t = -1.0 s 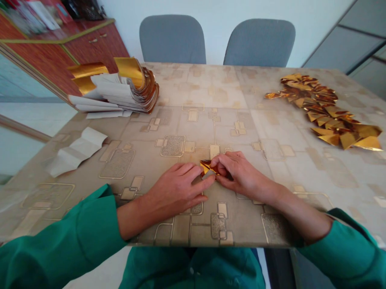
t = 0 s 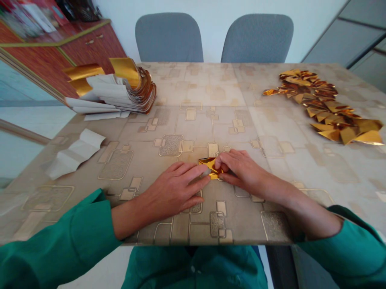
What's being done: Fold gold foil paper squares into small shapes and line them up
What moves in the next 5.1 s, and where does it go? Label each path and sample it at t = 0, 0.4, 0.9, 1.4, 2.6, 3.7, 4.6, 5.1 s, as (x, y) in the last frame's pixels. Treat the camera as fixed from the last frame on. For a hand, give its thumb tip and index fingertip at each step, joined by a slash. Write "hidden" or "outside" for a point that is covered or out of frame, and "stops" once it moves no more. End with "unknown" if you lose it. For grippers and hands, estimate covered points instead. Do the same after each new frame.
left hand: (203, 198)/(209, 179) (205, 191)/(214, 182) (212, 181)/(218, 176) (204, 184)/(211, 182) (197, 192)/(209, 184) (198, 194)/(211, 183) (204, 194)/(213, 183) (199, 203)/(207, 185)
right hand: (219, 174)/(218, 172) (218, 174)/(218, 173) (231, 165)/(222, 166) (220, 171)/(216, 172) (212, 174)/(213, 173) (211, 171)/(214, 153) (219, 169)/(215, 144) (223, 167)/(217, 146)

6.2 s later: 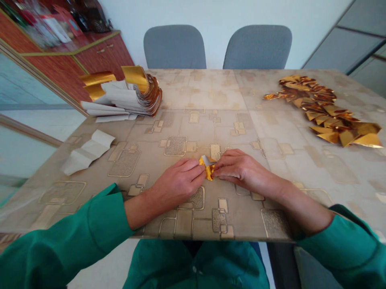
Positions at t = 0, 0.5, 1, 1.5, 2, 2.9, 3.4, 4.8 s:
left hand: (202, 179)/(204, 176) (208, 191)/(213, 180) (209, 189)/(212, 182) (202, 177)/(204, 176) (201, 173)/(201, 174) (201, 167)/(202, 169) (201, 170)/(207, 167) (197, 176)/(204, 170)
right hand: (216, 176)/(210, 179) (215, 170)/(217, 166) (219, 162)/(220, 161) (214, 169)/(213, 168) (212, 172)/(209, 172) (208, 161)/(209, 162) (210, 162)/(210, 163) (212, 164)/(208, 163)

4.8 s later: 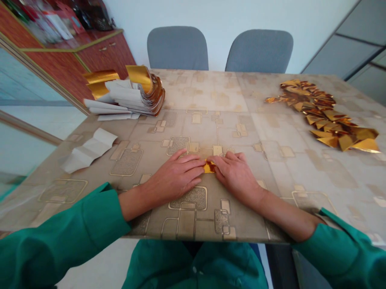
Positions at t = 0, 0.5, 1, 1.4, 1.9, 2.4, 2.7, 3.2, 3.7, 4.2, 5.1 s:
small folded gold foil piece: (209, 167) (207, 166) (207, 167) (205, 167) (204, 168) (207, 169) (210, 167) (210, 158) (209, 152) stops
left hand: (199, 177)/(206, 171) (199, 183)/(206, 168) (195, 185)/(204, 170) (195, 191)/(201, 172) (190, 194)/(197, 174) (195, 193)/(200, 176) (205, 170)/(205, 168) (204, 156)/(208, 154) (215, 158)/(209, 160) (215, 157)/(209, 157) (209, 159)/(206, 153)
right hand: (214, 165)/(210, 164) (216, 168)/(220, 173) (216, 169)/(219, 172) (211, 168)/(213, 170) (206, 161)/(211, 159) (217, 163)/(216, 161) (218, 164)/(216, 165) (218, 161)/(216, 164) (213, 164)/(213, 162) (211, 162)/(208, 152) (211, 159)/(209, 153)

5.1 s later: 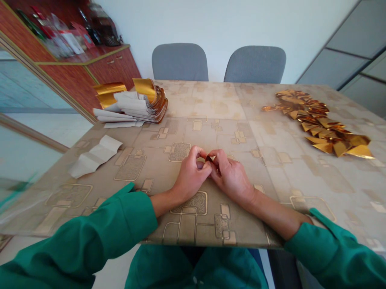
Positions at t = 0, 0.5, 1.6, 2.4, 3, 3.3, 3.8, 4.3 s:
small folded gold foil piece: (209, 159) (208, 159) (212, 161) (212, 161) (213, 160) (213, 162) (221, 152) (274, 120)
left hand: (209, 164)/(206, 159) (209, 166)/(207, 163) (209, 166)/(209, 163) (206, 165)/(208, 164) (207, 166)/(209, 164) (207, 165)/(208, 163) (210, 166)/(211, 152) (207, 166)/(211, 157)
right hand: (211, 164)/(209, 159) (213, 163)/(211, 160) (219, 164)/(215, 158) (217, 167)/(213, 163) (219, 164)/(215, 158) (220, 165)/(216, 159) (229, 153)/(227, 151) (279, 123)/(277, 122)

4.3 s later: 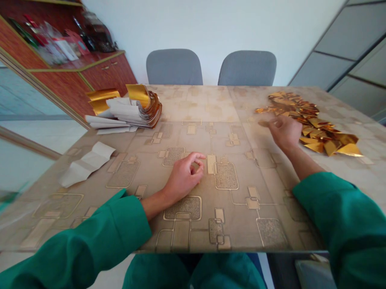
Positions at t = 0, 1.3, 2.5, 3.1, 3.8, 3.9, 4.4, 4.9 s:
small folded gold foil piece: (264, 123) (261, 111) stops
left hand: (202, 169)/(206, 161) (202, 168)/(206, 167) (200, 168)/(208, 170) (117, 102)/(125, 94) unknown
right hand: (272, 125)/(270, 123) (269, 113)/(270, 112) (271, 114)/(272, 111) (232, 138)/(228, 137) (206, 161)/(204, 161) (208, 160)/(205, 161) (212, 158)/(208, 159) (212, 159)/(207, 159)

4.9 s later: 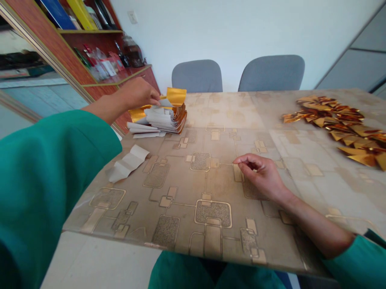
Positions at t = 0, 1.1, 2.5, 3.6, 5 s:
gold foil sheet with white back: (173, 98) (237, 169) (240, 188) (240, 187) (237, 185)
left hand: (167, 101)/(157, 100) (232, 182)/(237, 171) (246, 242)/(247, 197) (244, 240)/(247, 199) (214, 226)/(230, 199)
right hand: (240, 165)/(234, 165) (253, 176)/(249, 174) (247, 181)/(254, 186) (247, 173)/(253, 180) (253, 191)/(252, 190)

